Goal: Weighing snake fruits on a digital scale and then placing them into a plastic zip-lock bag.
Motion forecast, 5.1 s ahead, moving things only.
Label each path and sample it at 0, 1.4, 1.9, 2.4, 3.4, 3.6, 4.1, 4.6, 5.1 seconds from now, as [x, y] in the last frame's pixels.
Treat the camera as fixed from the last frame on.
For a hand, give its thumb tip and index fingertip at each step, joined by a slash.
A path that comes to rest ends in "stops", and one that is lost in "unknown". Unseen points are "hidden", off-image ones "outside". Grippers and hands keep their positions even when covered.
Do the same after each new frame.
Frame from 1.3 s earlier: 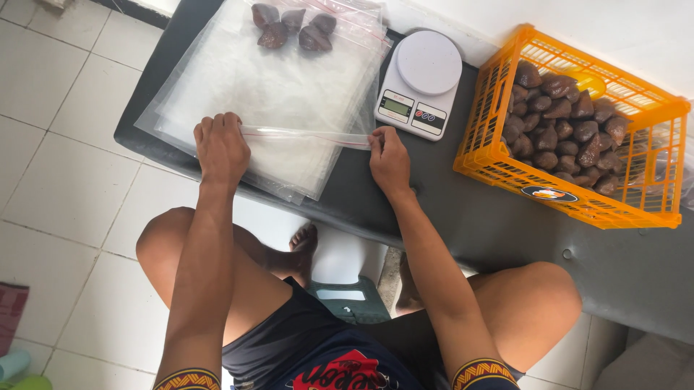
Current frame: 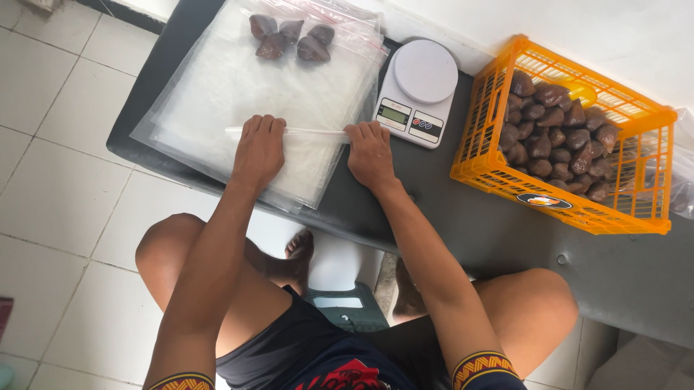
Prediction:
clear zip-lock bag of snake fruits: [295, 76] [296, 75] [295, 68] [297, 66] [296, 62] [296, 61] [298, 60] stops
left hand: [276, 133]/[281, 129] [290, 121]/[296, 114] [302, 113]/[307, 111] [265, 108]/[264, 97] [273, 90]/[276, 81] [276, 99]/[282, 91] [273, 90]/[281, 83] [274, 83]/[278, 80] [273, 87]/[279, 77]
right hand: [354, 136]/[348, 134] [344, 132]/[339, 128] [345, 112]/[338, 106] [341, 108]/[337, 106] [337, 97]/[340, 92] [334, 100]/[334, 96] [352, 94]/[338, 81] [335, 95]/[330, 85] [342, 83]/[336, 81]

